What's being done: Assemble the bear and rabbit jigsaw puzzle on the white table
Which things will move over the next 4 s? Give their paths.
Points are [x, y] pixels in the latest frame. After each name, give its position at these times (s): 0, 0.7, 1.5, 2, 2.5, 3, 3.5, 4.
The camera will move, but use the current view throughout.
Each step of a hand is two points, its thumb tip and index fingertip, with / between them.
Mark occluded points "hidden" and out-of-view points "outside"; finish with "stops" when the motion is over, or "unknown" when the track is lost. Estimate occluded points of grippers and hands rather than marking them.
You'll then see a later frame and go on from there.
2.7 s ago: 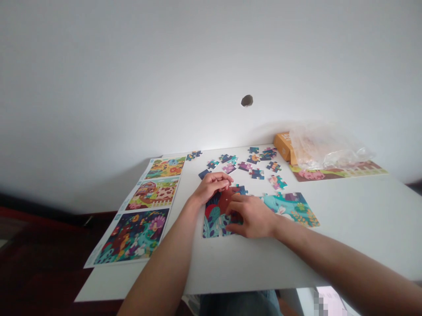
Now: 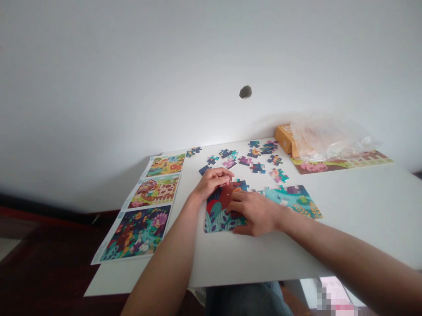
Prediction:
left hand: [229, 179]/[234, 177] [229, 179]/[234, 177] [229, 180]/[233, 177] [229, 180]/[233, 177] [229, 179]/[233, 177] [229, 180]/[232, 178] [230, 184]/[232, 185] [205, 166]/[206, 164]
right hand: [235, 233]/[228, 214] [237, 229]/[231, 222] [247, 217]/[235, 220] [248, 221]/[235, 225] [256, 206]/[246, 208] [255, 210]/[244, 211] [253, 213]/[246, 216] [252, 218]/[244, 221]

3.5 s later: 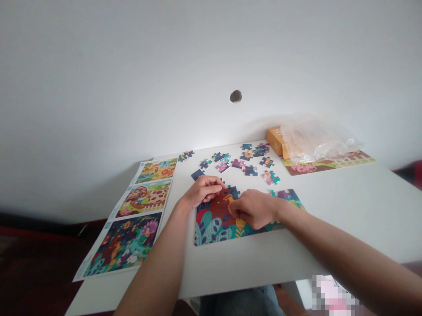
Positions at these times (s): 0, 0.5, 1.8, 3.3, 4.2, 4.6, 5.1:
dark blue edge puzzle piece: [197, 175] [200, 174] [201, 175] [205, 175] stops
left hand: [222, 189]/[225, 189] [197, 170]/[199, 169] [194, 179]/[199, 171] [201, 180]/[206, 169] [200, 176]/[207, 171] [203, 178]/[208, 174] [200, 174]/[203, 170]
right hand: [246, 216]/[239, 220] [245, 222]/[237, 225] [246, 227]/[240, 231] stops

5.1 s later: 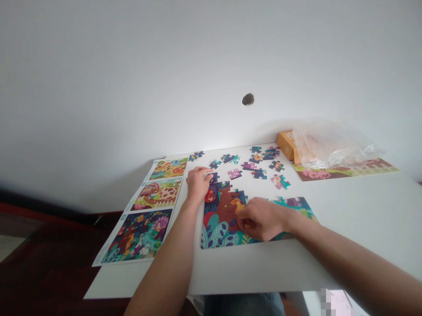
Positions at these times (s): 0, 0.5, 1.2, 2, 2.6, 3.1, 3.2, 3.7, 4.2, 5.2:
navy and teal puzzle piece: [260, 174] [260, 174] [260, 174] [254, 178] [246, 184] [234, 187] [233, 188] [233, 188] [236, 189] [237, 189]
left hand: [209, 174]/[212, 170] [212, 176]/[215, 176] [215, 178]/[220, 176] [216, 179]/[219, 176] [218, 179]/[222, 176] [225, 184]/[232, 182] [225, 184]/[232, 182] [225, 184]/[231, 185] [223, 183]/[231, 188] [210, 178]/[222, 177]
right hand: [250, 230]/[248, 232] [249, 230]/[246, 232] [253, 239]/[240, 242] [258, 184]/[258, 181] [248, 188]/[248, 183] [239, 191]/[236, 189] [239, 191]/[236, 190] [244, 187]/[238, 192] [246, 191]/[241, 192] [246, 187]/[241, 186]

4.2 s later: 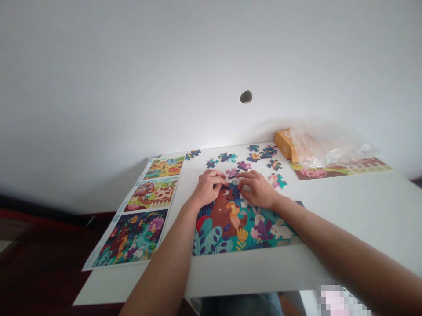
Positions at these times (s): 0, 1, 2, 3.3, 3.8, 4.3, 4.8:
left hand: [221, 182]/[228, 187] [207, 177]/[219, 176] [227, 184]/[228, 183] [223, 183]/[229, 181] [223, 183]/[230, 181] [211, 177]/[224, 176] [209, 177]/[220, 176]
right hand: [243, 190]/[239, 191] [244, 186]/[239, 185] [238, 191]/[240, 192] [243, 191]/[242, 182] [236, 194]/[233, 189] [236, 191]/[232, 189] [238, 189]/[235, 186]

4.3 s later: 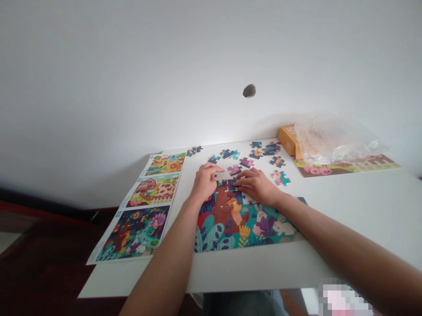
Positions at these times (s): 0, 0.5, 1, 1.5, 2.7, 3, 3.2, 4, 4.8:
navy and teal puzzle piece: [233, 184] [236, 180] [240, 176] [246, 177] [251, 179] [250, 174] [248, 173] [247, 166] [247, 166]
pink and teal puzzle piece: [280, 177] [280, 177] [280, 177] [280, 177] [280, 177] [281, 177] [282, 178] [284, 178] [253, 182]
left hand: [213, 173]/[226, 173] [211, 174]/[221, 172] [202, 176]/[211, 172] [204, 176]/[212, 172] [235, 187]/[238, 182] stops
right hand: [238, 188]/[234, 186] [240, 186]/[236, 183] [249, 179]/[242, 177] [254, 176]/[248, 172] [259, 176]/[249, 175] [256, 174]/[252, 173] [254, 175]/[252, 172] [250, 181]/[247, 177] [247, 184]/[247, 182]

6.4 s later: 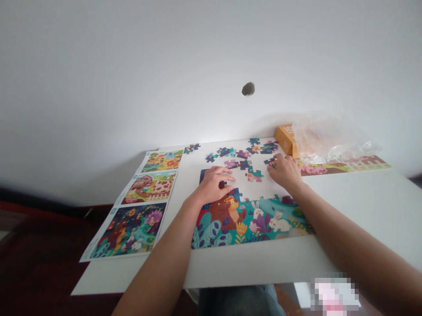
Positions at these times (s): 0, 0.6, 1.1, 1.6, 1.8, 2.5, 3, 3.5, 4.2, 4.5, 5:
partly assembled bear and rabbit puzzle: [251, 219] [251, 219] [251, 219] [251, 219] [251, 219] [251, 219] [251, 219] [251, 219] [251, 219] [253, 222] [251, 227]
navy puzzle piece with orange pattern: [271, 162] [244, 182] [243, 179] [240, 181] [239, 181] [238, 178] [241, 177] [241, 177] [241, 177] [243, 180] [244, 183]
left hand: [232, 186]/[236, 183] [229, 184]/[237, 180] [223, 180]/[237, 172] [229, 183]/[238, 177] [230, 183]/[238, 177] [232, 184]/[239, 178] [232, 185]/[239, 179] [232, 185]/[239, 180] [233, 188]/[241, 181] [234, 190]/[242, 185] [235, 192]/[242, 186]
right hand: [271, 165]/[275, 158] [249, 176]/[245, 175] [247, 174]/[243, 175] [244, 183]/[241, 180] [244, 181]/[240, 181] [243, 183]/[239, 180] [250, 175]/[248, 173] [261, 162]/[264, 154] [261, 178]/[266, 175] [264, 211]/[266, 199] [263, 216]/[263, 200]

